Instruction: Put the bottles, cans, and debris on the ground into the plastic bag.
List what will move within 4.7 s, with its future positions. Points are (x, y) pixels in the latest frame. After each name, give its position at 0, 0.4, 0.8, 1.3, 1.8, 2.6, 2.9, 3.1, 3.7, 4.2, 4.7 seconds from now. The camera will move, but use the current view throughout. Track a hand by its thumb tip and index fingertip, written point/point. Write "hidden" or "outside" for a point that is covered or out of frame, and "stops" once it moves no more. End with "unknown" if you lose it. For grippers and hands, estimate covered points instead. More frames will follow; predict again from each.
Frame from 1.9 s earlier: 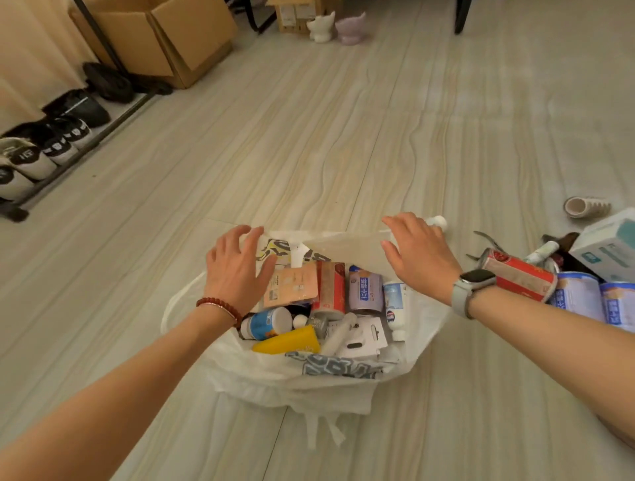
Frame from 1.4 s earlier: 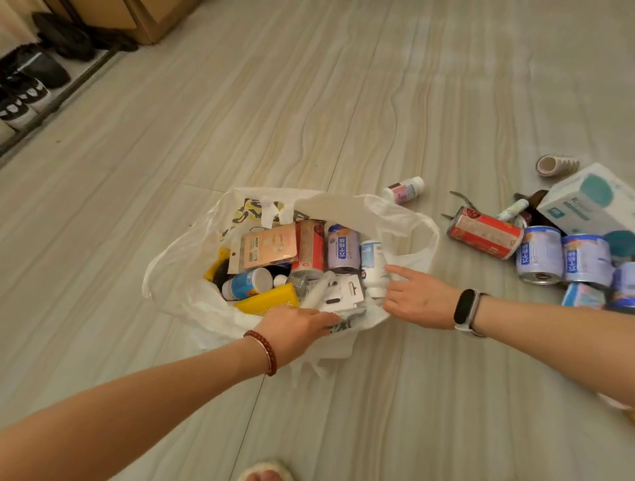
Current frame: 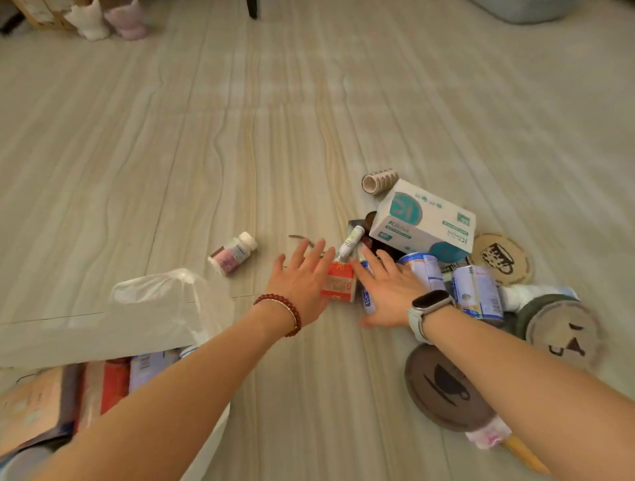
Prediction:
red can: (337, 282) (335, 301) (284, 319) outside (96, 454) (103, 467) (104, 467) (97, 475) stops
lavender and blue can: (369, 290) (372, 314) (335, 357) (71, 442) (151, 441) (161, 462) (163, 462) stops
dark brown round coaster: (446, 387) (446, 387) (446, 387) (446, 387) (446, 387) (446, 387) (446, 387) (446, 387) (446, 387) (461, 392) (373, 408)
pink spiral notebook: (489, 432) (489, 432) (489, 432) (489, 432) (489, 432) (489, 432) (489, 432) (489, 432) (489, 432) (522, 375) (438, 428)
left hand: (329, 290)/(331, 243) (331, 317)/(323, 275) (287, 375)/(269, 283) (2, 465)/outside outside/(65, 429) outside/(64, 454) outside/(69, 438) (59, 439)/(84, 382) (398, 380)/(385, 343) (449, 393)/(421, 351) (365, 376)/(371, 356)
right hand: (358, 314)/(349, 252) (355, 334)/(362, 273) (322, 388)/(315, 289) outside/(56, 377) outside/(145, 414) outside/(142, 474) outside/(139, 462) (163, 460)/(138, 441) (516, 385)/(530, 366) (513, 372)/(529, 354) (442, 352)/(438, 343)

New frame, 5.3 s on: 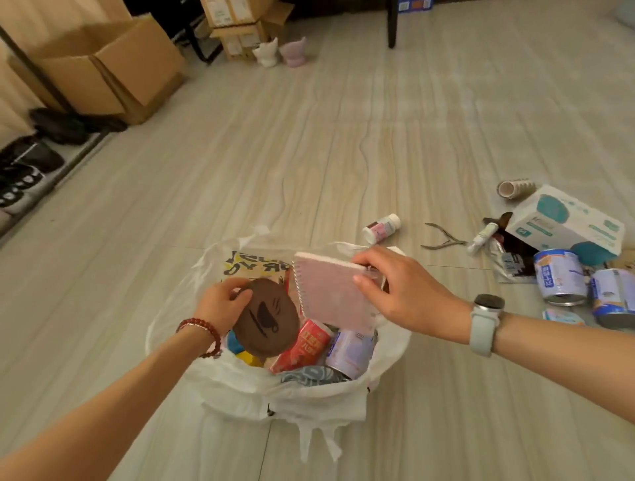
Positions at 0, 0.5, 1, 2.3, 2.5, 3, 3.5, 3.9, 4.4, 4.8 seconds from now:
lavender and blue can: (560, 277) (560, 277) (560, 277) (501, 267) (437, 263) (250, 302) (240, 303) (217, 305) stops
pink spiral notebook: (334, 293) (320, 288) (323, 279) stops
small light blue tub: (563, 317) (563, 317) hidden (522, 306) (469, 277) (296, 321) (277, 302) (275, 303) (281, 306) (281, 306)
left hand: (250, 290)/(253, 281) (268, 277)/(268, 262) (456, 236)/(453, 223) (508, 290)/(479, 250) (439, 291)/(416, 243) (255, 315)/(236, 286) (241, 316)/(225, 302) (211, 300)/(180, 300) (172, 257)/(174, 261) (267, 258)/(249, 245)
right hand: (353, 274)/(351, 272) (336, 323)/(319, 308) (516, 280)/(506, 263) (510, 309)/(521, 282) (455, 283)/(462, 251) (284, 336)/(293, 302) (280, 319)/(273, 295) (292, 315)/(282, 296) (333, 229)/(331, 223) (357, 247)/(349, 240)

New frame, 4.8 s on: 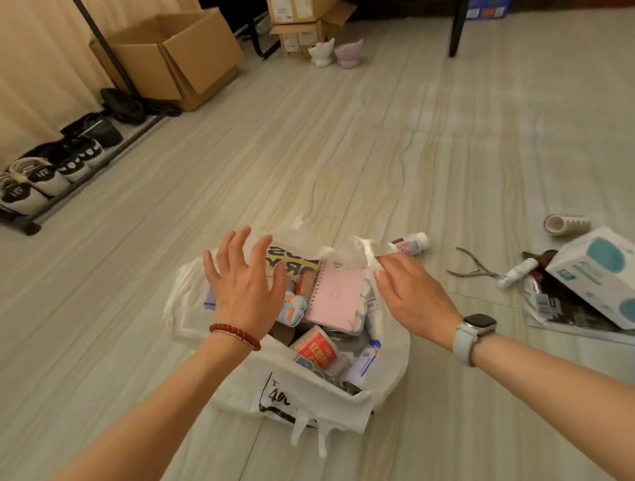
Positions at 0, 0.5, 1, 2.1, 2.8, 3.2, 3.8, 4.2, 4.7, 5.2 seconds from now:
white plastic bag: (298, 332) (282, 323) (282, 323) (282, 323) (282, 323) (295, 324) (492, 271) stops
lavender and blue can: outside outside outside (245, 278) (259, 294) stops
orange ice-cream-shaped bottle: outside outside outside (326, 352) (335, 301) stops
white pill bottle with pink label: (409, 245) (409, 245) (409, 245) (409, 245) (409, 245) (409, 245) (409, 245) (426, 244) (450, 243) (386, 223)
white and teal box: (595, 275) (595, 275) (595, 275) (595, 275) (595, 275) (595, 275) (595, 275) (605, 277) (600, 284) (498, 236)
left hand: (281, 263)/(268, 246) (587, 367)/(576, 337) outside (262, 291)/(236, 264) (314, 370)/(309, 339) (316, 359)/(296, 369) (429, 266)/(421, 265) (454, 235)/(443, 207) (452, 251)/(441, 235) (398, 232)/(388, 203)
right hand: (375, 266)/(370, 257) outside outside (327, 373)/(307, 304) (348, 386)/(344, 371) (409, 349)/(404, 353) (490, 307)/(479, 284) (579, 272)/(632, 233) (573, 294)/(608, 250) (491, 249)/(527, 192)

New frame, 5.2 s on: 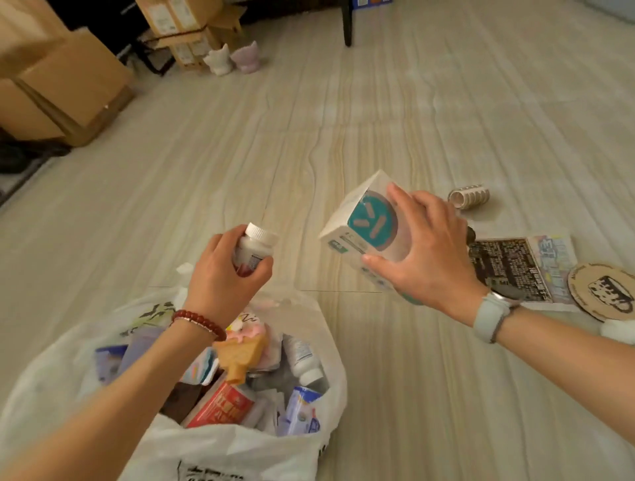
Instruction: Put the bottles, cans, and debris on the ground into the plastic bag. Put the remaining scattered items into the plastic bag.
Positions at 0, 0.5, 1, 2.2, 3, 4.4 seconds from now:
white plastic bag: (193, 387) (193, 387) (165, 418) (180, 406) (196, 376) (196, 376)
white pill bottle with pink label: (252, 250) (200, 332) (153, 408) stops
white and teal box: (377, 236) (193, 348) (200, 388) (197, 438) stops
left hand: (268, 256)/(253, 226) (183, 411)/(181, 373) outside (104, 474)/(115, 479) (230, 391)/(232, 368) unknown
right hand: (362, 257)/(388, 186) (157, 377)/(167, 279) (157, 437)/(172, 337) (279, 389)/(298, 397) (315, 405)/(299, 376) unknown

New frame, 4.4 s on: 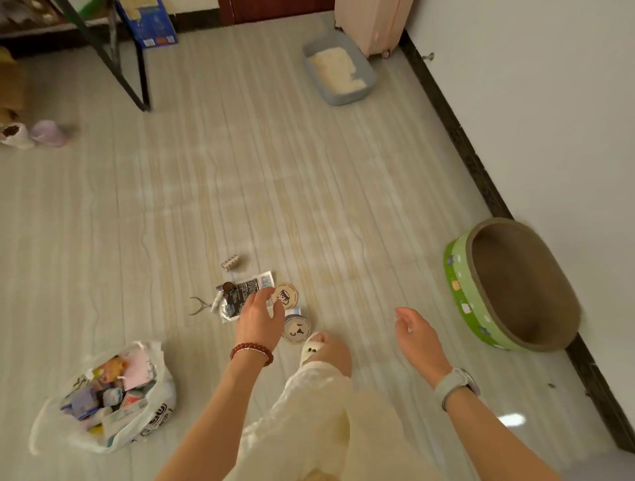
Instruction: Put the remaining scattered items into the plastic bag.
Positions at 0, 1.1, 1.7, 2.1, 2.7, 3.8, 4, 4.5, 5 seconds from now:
small brown and black container: (226, 288) (226, 288) (226, 288) (226, 285) (165, 348) stops
beige hair roller: (231, 263) (231, 263) (231, 263) (233, 265) (135, 324) (184, 339) stops
left hand: (277, 300)/(272, 288) (216, 210)/(211, 224) (212, 275)/(213, 284) (226, 278)/(220, 293) (156, 335)/(152, 350) (132, 367)/(130, 374) (168, 337)/(167, 352) (207, 301)/(211, 319) (207, 309)/(204, 318)
right hand: (398, 317)/(393, 305) (219, 133)/(214, 142) (197, 243)/(194, 246) (230, 267)/(223, 273) (130, 327)/(123, 332) (115, 343)/(106, 352) (149, 319)/(144, 324) (199, 296)/(195, 308) (187, 303)/(188, 303)

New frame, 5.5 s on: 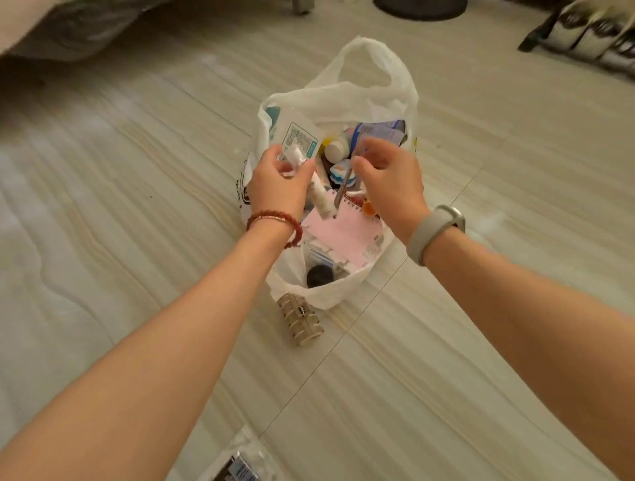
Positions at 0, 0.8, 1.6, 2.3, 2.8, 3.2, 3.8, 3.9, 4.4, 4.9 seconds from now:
white plastic bag: (332, 188) (331, 186) (331, 192) (328, 172) (337, 202) (330, 219) stops
beige hair roller: (300, 318) (305, 328) (347, 193) (347, 193) (347, 193) (347, 193) (347, 193) (347, 193) (347, 193) hidden
metal nippers: (344, 185) (346, 168) hidden hidden hidden hidden hidden hidden hidden hidden
white bottle with blue label: outside outside outside outside outside outside outside outside outside (103, 263)
flat dark snack packet: (238, 463) (238, 463) (238, 463) (238, 463) (238, 463) (238, 463) outside outside outside (340, 159)
left hand: (314, 154)/(287, 141) (279, 277)/(268, 273) (286, 271)/(289, 276) (255, 177)/(257, 195) (240, 205)/(238, 227) (259, 346)/(251, 317) outside outside outside/(67, 474) (39, 199)/(32, 193)
right hand: (354, 153)/(355, 146) (306, 338)/(326, 326) (353, 266)/(379, 272) (403, 198)/(401, 230) (379, 236)/(383, 269) (335, 400)/(346, 360) outside/(191, 479) outside (254, 462)/(248, 448) (454, 195)/(441, 189)

